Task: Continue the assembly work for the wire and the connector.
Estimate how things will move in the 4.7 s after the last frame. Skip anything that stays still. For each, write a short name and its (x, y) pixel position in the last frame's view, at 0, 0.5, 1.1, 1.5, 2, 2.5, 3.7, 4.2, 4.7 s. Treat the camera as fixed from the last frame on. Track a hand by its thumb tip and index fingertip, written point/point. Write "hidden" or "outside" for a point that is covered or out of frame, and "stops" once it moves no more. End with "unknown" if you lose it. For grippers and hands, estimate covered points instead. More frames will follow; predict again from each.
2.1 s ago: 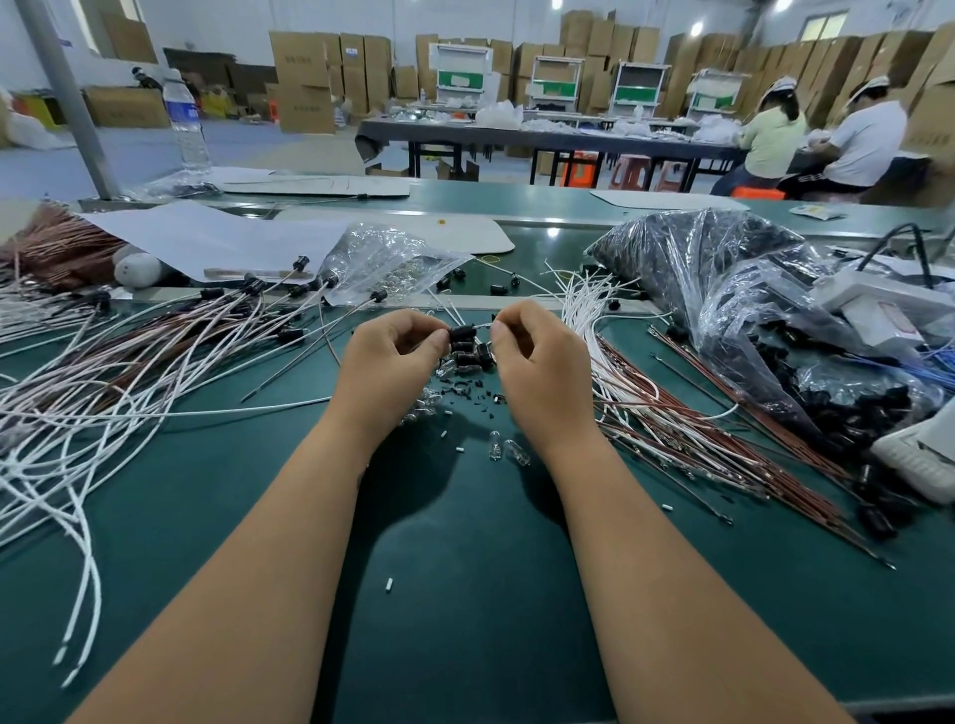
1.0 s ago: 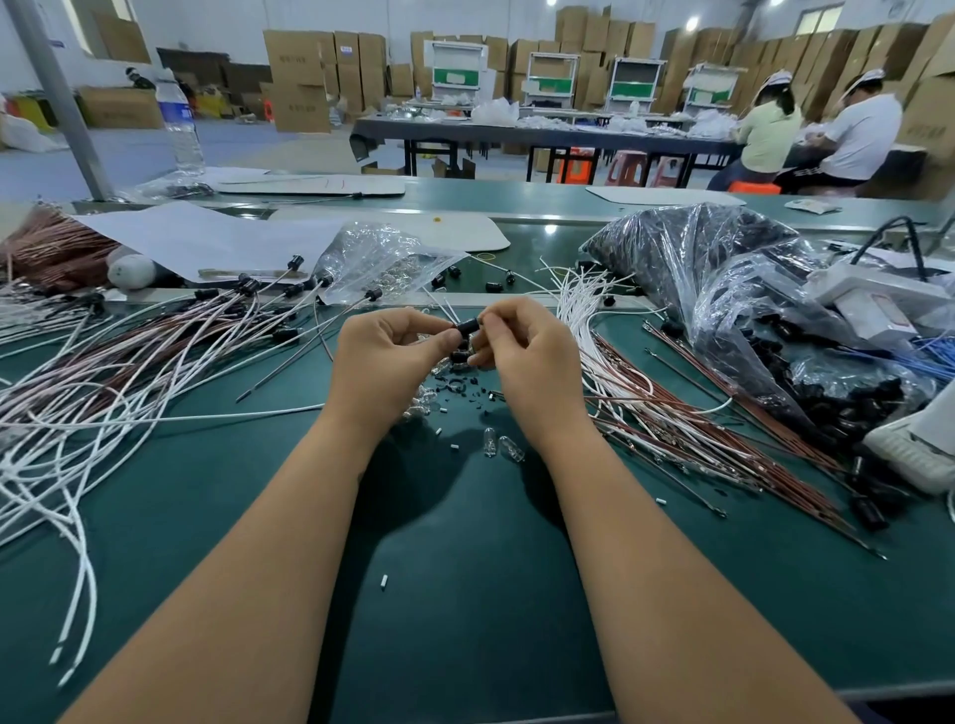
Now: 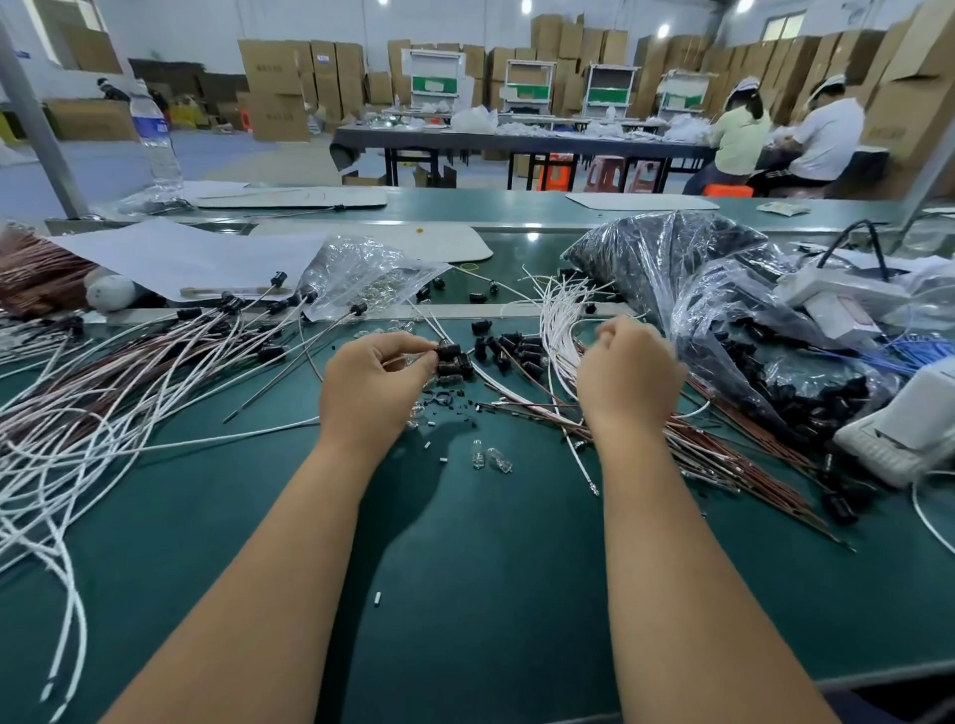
black socket connector with lead: (448, 351) (458, 360) (457, 356) (442, 339) (409, 318) (442, 330) (442, 349) (446, 347) (436, 353)
brown wire: hidden hidden hidden (584, 283) (493, 314) (546, 311) (530, 328) (420, 352) (292, 429)
left hand: (437, 353)/(442, 353) (445, 363)/(448, 361) (442, 357)/(446, 362) (428, 342)/(429, 348) (396, 325)/(398, 326) (426, 337)/(426, 336) (415, 346)/(418, 347) (426, 359)/(428, 331) (422, 357)/(428, 353)
right hand: (617, 337)/(602, 333) (645, 381)/(652, 376) (637, 381)/(638, 376) (585, 280)/(586, 278) (542, 302)/(532, 294) (481, 321)/(469, 327) (448, 348)/(448, 349) (455, 348)/(454, 343) (447, 345)/(449, 346)

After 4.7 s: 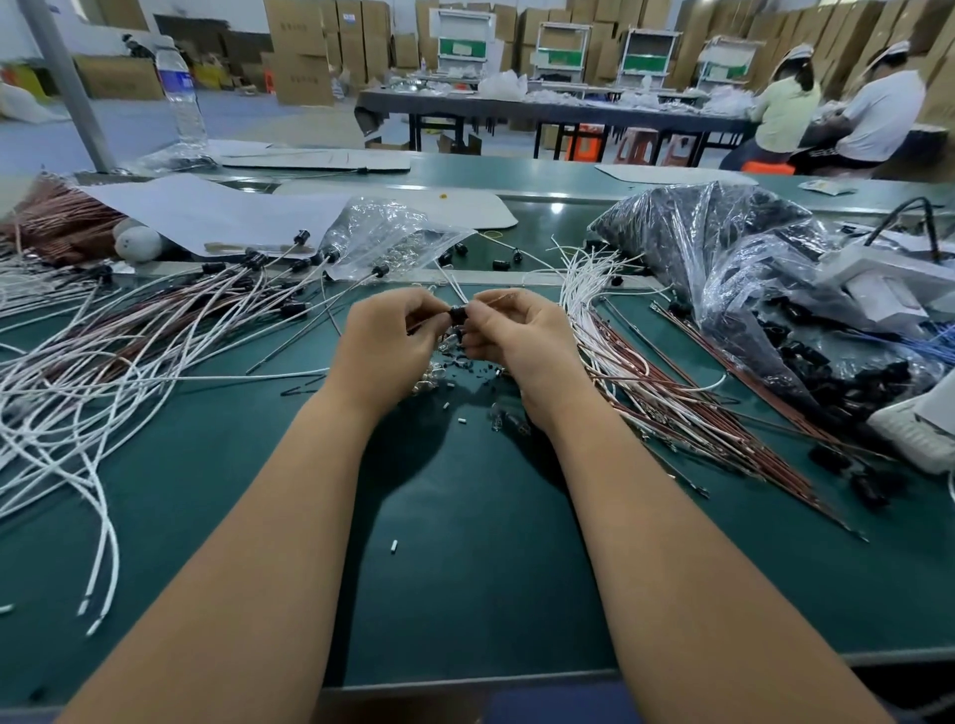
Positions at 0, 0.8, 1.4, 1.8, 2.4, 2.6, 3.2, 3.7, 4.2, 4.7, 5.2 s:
black socket connector with lead: (458, 315) (461, 306) (469, 312) (472, 305) (468, 301) (465, 302) (430, 298) (433, 285) (458, 308) (457, 311) (463, 319)
brown wire: (313, 382) (310, 378) (311, 384) (315, 391) (306, 396) (283, 399) (284, 394) (285, 389) (298, 386) stops
left hand: (444, 318)/(450, 314) (443, 315)/(443, 318) (452, 320)/(454, 320) (457, 315)/(462, 326) (453, 314)/(456, 319) (449, 316)/(461, 314) (436, 302)/(436, 296) (422, 296)/(432, 296) (443, 314)/(450, 321) (439, 317)/(447, 327) (450, 325)/(453, 326)
right hand: (470, 306)/(472, 307) (503, 295)/(487, 307) (499, 303)/(493, 300) (492, 306)/(488, 305) (466, 308)/(471, 308) (466, 305)/(472, 300) (467, 347)/(457, 341) (483, 301)/(480, 294) (486, 293)/(482, 297) (478, 304)/(472, 296) (476, 315)/(478, 311)

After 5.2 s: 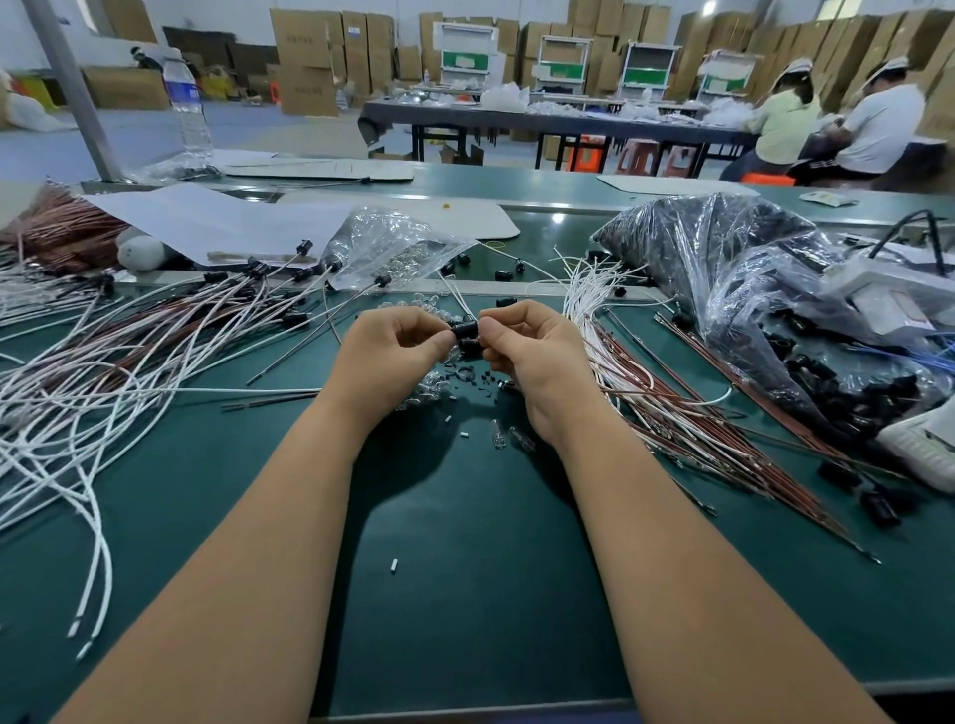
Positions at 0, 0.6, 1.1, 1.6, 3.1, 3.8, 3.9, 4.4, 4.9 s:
black socket connector with lead: (466, 330) (468, 331) (446, 306) (448, 318) (462, 327) (460, 332) (458, 335) (460, 327) (462, 323)
left hand: (452, 337)/(455, 337) (455, 339)/(459, 335) (426, 318)/(438, 317) (441, 331)/(459, 316) (460, 334)/(463, 339) (449, 338)/(451, 344) (454, 344)/(455, 348) (455, 342)/(463, 345) (446, 334)/(454, 337)
right hand: (479, 326)/(481, 323) (490, 319)/(485, 326) (478, 320)/(474, 321) (434, 339)/(444, 315) (465, 329)/(463, 329) (465, 336)/(466, 333) (461, 339)/(462, 334) (460, 333)/(464, 328) (495, 320)/(489, 314)

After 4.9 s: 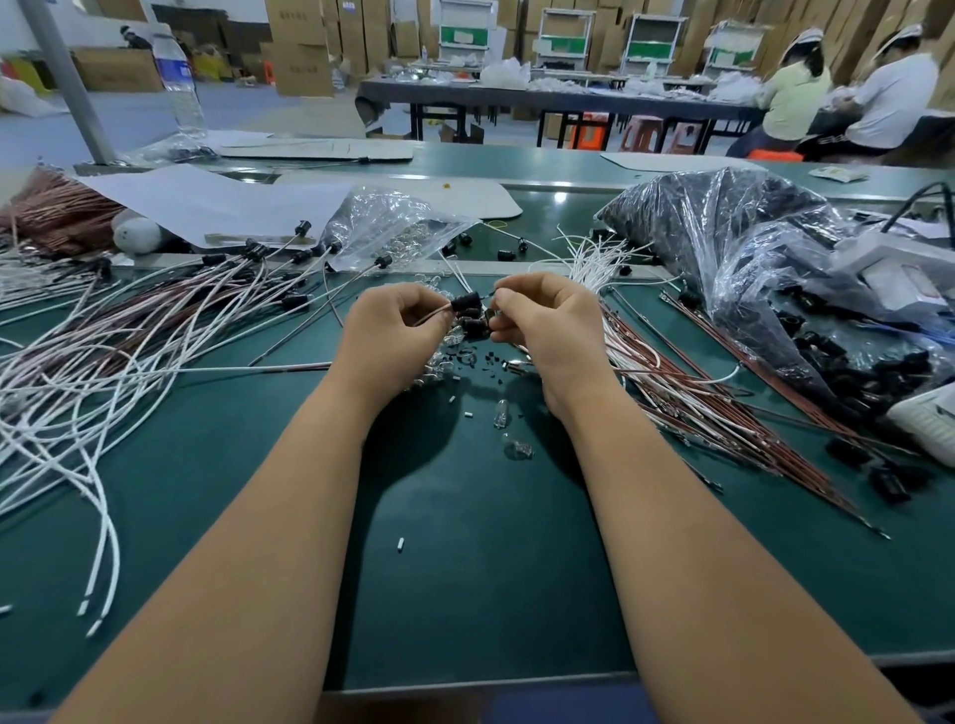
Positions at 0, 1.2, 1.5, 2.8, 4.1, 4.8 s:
black socket connector with lead: (466, 302) (474, 297) (474, 298) (477, 298) (434, 290) (449, 301)
brown wire: (316, 366) (321, 378) (323, 378) (319, 381) (300, 386) (305, 384)
left hand: (449, 314)/(457, 316) (461, 316)/(465, 321) (465, 315)/(468, 317) (463, 310)/(466, 320) (418, 299)/(424, 304) (435, 307)/(440, 316)
right hand: (498, 298)/(493, 292) (504, 290)/(502, 283) (506, 292)/(503, 286) (494, 306)/(486, 304) (459, 351)/(442, 326) (466, 324)/(460, 309)

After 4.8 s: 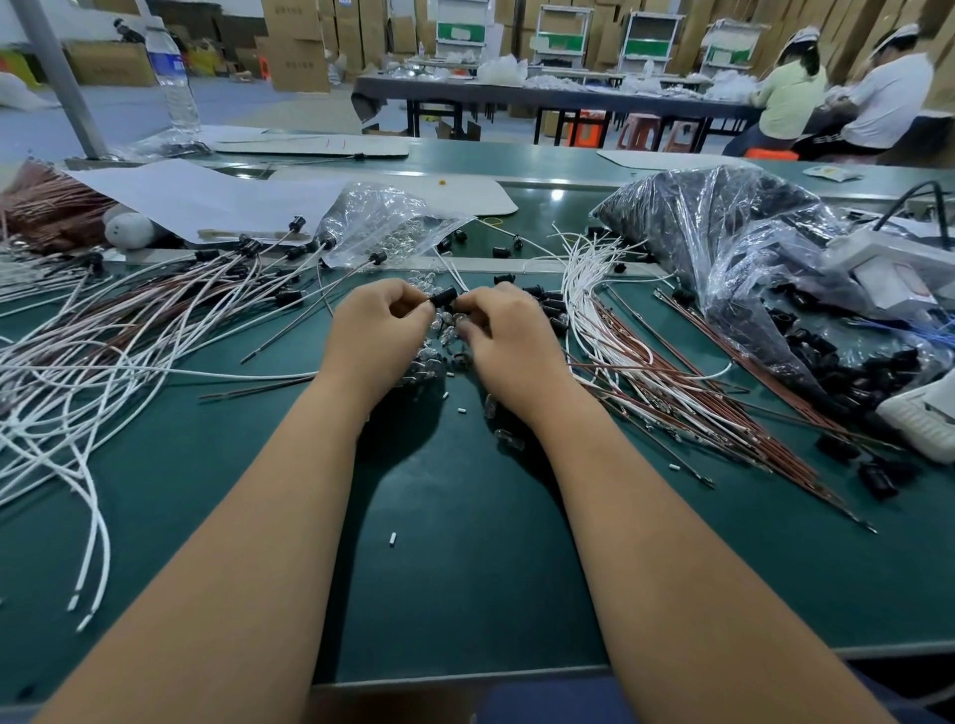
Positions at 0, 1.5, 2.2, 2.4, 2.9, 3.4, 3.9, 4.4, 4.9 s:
black socket connector with lead: (443, 297) (462, 307) (461, 314) (463, 318) (463, 307) (461, 314) (425, 280) (430, 295) (450, 291)
brown wire: (298, 381) (297, 379) (294, 378) (291, 379) (289, 377) (288, 381) (270, 389) (277, 379) (280, 400)
small clear glass bulb: hidden (477, 304) (478, 304) (479, 304) (480, 304) (487, 292) (495, 280) (481, 292) (489, 285)
left hand: (429, 303)/(434, 312) (447, 310)/(449, 318) (450, 322)/(451, 331) (450, 327)/(453, 332) (447, 312)/(453, 321) (450, 318)/(454, 325) (420, 291)/(429, 283) (430, 302)/(438, 292) (434, 297)/(444, 303)
right hand: (460, 321)/(454, 306) (482, 301)/(479, 300) (485, 312)/(480, 313) (483, 316)/(479, 315) (486, 301)/(479, 298) (482, 306)/(476, 311) (505, 277)/(496, 281) (490, 290)/(479, 286) (496, 287)/(488, 278)

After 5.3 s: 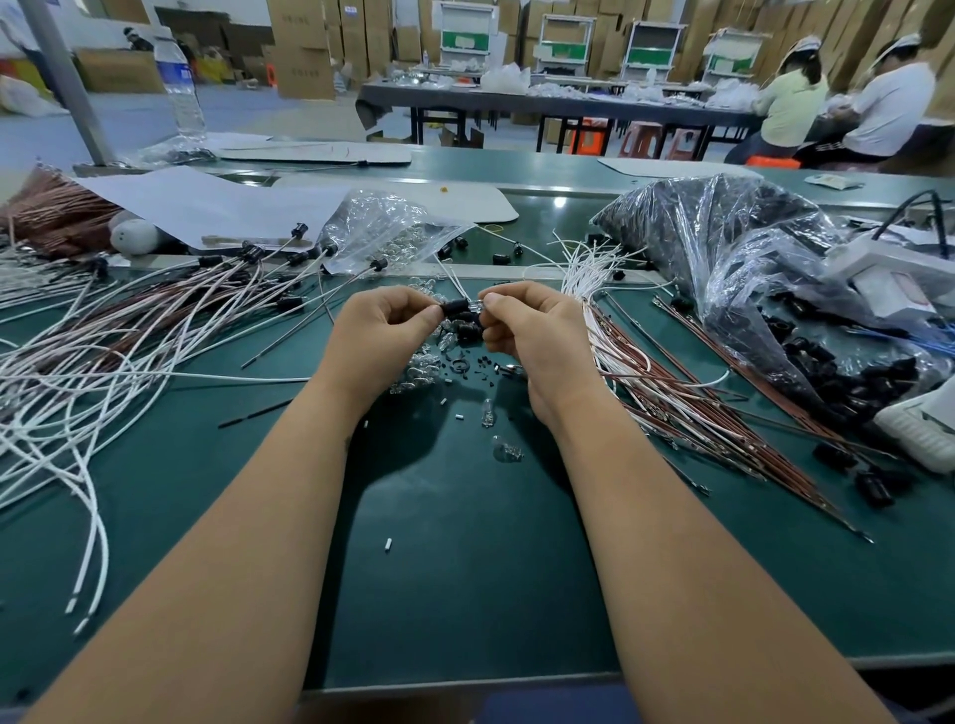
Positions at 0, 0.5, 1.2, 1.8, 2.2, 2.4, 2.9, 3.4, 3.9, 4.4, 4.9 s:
black socket connector with lead: (455, 307) (457, 312) (459, 312) (459, 314) (460, 318) (458, 322) (425, 288) (418, 286) (435, 292) (455, 308) (455, 311)
brown wire: (281, 405) (280, 405) (279, 406) (281, 403) (280, 403) (278, 402) (264, 417) (265, 419) (275, 410) stops
small clear glass bulb: (477, 303) (476, 309) (478, 309) hidden hidden hidden (504, 302) hidden hidden hidden hidden
small clear glass bulb: hidden hidden hidden hidden hidden hidden hidden hidden (452, 336) (479, 306) (474, 308)
left hand: (438, 310)/(445, 316) (441, 311)/(445, 316) (442, 317)/(447, 316) (443, 316)/(448, 319) (444, 319)/(447, 323) (442, 322)/(444, 327) (413, 291)/(422, 304) (402, 290)/(410, 301) (421, 299)/(428, 302) (437, 311)/(447, 310) (437, 311)/(447, 311)
right hand: (486, 300)/(479, 301) (486, 303)/(481, 305) (488, 307)/(482, 306) (479, 312)/(475, 312) (478, 315)/(475, 315) (474, 320)/(471, 318) (517, 299)/(506, 297) (413, 387)/(406, 368) (458, 335)/(451, 333) (486, 302)/(469, 299) (479, 311)/(473, 300)

